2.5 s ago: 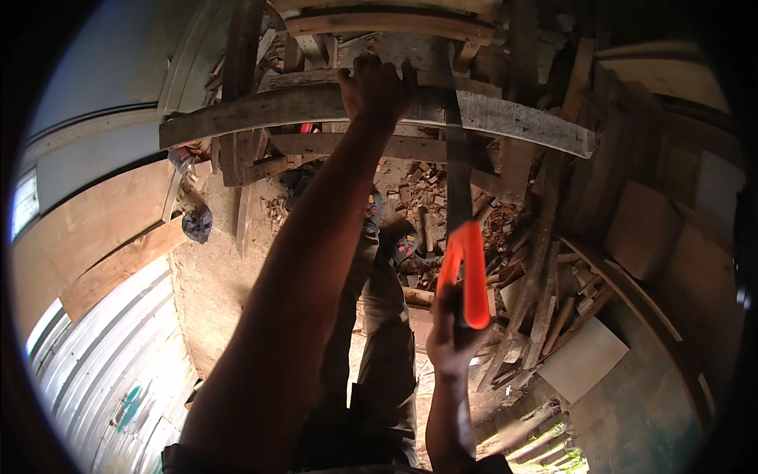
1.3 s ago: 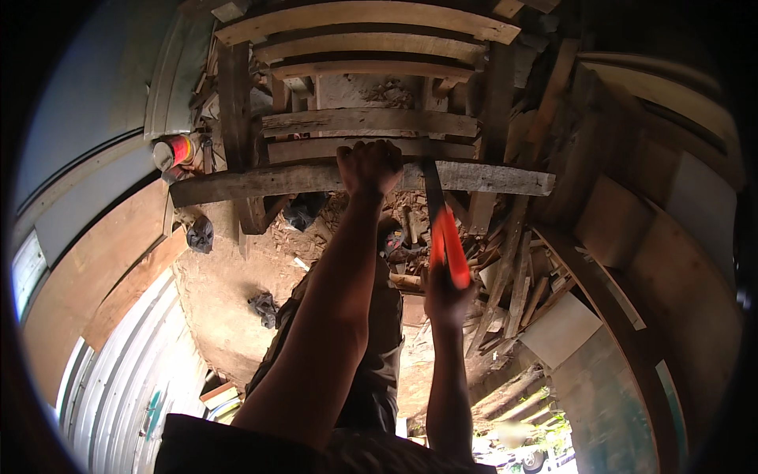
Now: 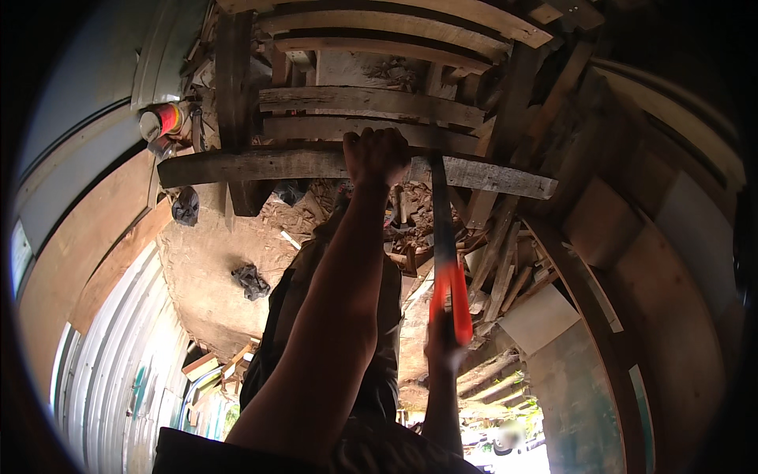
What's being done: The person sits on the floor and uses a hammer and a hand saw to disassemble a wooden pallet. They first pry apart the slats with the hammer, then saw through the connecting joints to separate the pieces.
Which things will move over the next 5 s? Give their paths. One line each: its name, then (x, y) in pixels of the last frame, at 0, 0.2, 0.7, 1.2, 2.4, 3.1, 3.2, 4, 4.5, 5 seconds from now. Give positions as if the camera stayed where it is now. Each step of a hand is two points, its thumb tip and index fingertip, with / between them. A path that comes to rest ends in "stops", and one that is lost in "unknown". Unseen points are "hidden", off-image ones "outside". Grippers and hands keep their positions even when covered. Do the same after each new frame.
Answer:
hand saw with orange handle: (445, 249) (435, 235) (425, 281) (427, 281) (445, 245) (460, 256) (462, 257) (455, 245) (443, 276) (435, 269)
weathered gray wooden beam: (360, 164) (361, 166) (369, 165) (371, 160) (385, 144) (381, 124) (384, 123) (375, 124) (381, 154) (372, 150)
left hand: (396, 142)/(388, 148) (392, 146)/(385, 151) (393, 142)/(386, 148) (387, 146)/(382, 148) (395, 164)/(398, 128) (397, 145)/(380, 129) (402, 148)/(381, 129) (424, 129)/(399, 116) (411, 172)/(399, 135) (383, 109)/(368, 123)
right hand: (438, 313)/(436, 315) (424, 295)/(430, 293) (411, 333)/(411, 336) (413, 340)/(415, 339) (420, 308)/(425, 312) (439, 326)/(443, 307) (446, 326)/(445, 309) (434, 312)/(428, 306) (427, 343)/(429, 341) (415, 340)/(422, 340)

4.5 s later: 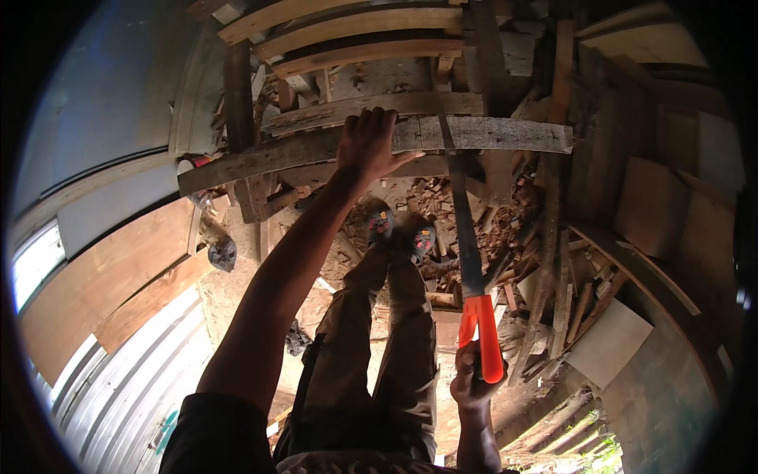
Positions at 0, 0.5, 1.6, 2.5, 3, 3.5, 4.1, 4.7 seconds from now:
hand saw with orange handle: (469, 258) (451, 241) (456, 259) (456, 279) (449, 238) (444, 170) (441, 208) (436, 153)
weathered gray wooden beam: (377, 137) (369, 138) (359, 153) (367, 154) (362, 152) (362, 152) (370, 150) (369, 151)
left hand: (414, 153)/(390, 115) (369, 93)/(363, 115) (372, 112)/(369, 135) (369, 119)/(365, 134) (372, 110)/(369, 131) (379, 113)/(374, 131) (370, 116)/(366, 128) (372, 110)/(367, 129)
right hand: (459, 350)/(464, 351) (435, 341)/(448, 342) (453, 345)/(454, 348) (451, 363)/(451, 365) (443, 309)/(447, 314) (439, 240)/(439, 259) (429, 278)/(431, 290) (418, 193)/(427, 213)

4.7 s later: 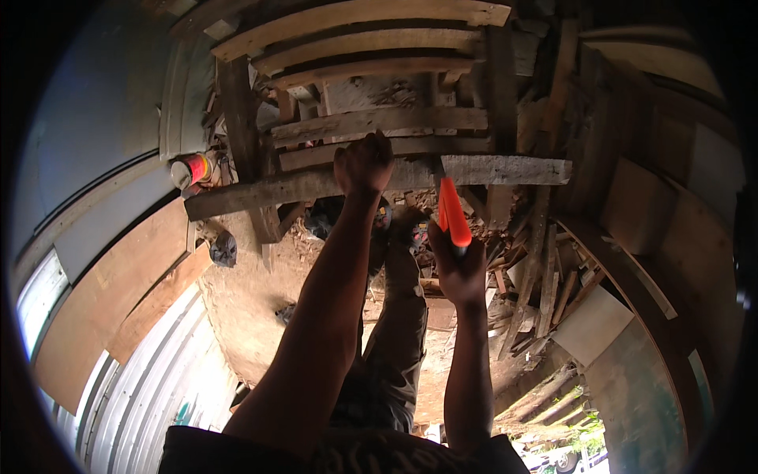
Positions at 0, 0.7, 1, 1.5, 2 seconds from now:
hand saw with orange handle: (447, 196) (455, 288) (451, 220) (450, 233) (449, 277)
right hand: (430, 235)/(437, 249) (441, 359)/(446, 358) (449, 285)/(452, 283) (437, 290)/(443, 297) (435, 354)/(439, 362)

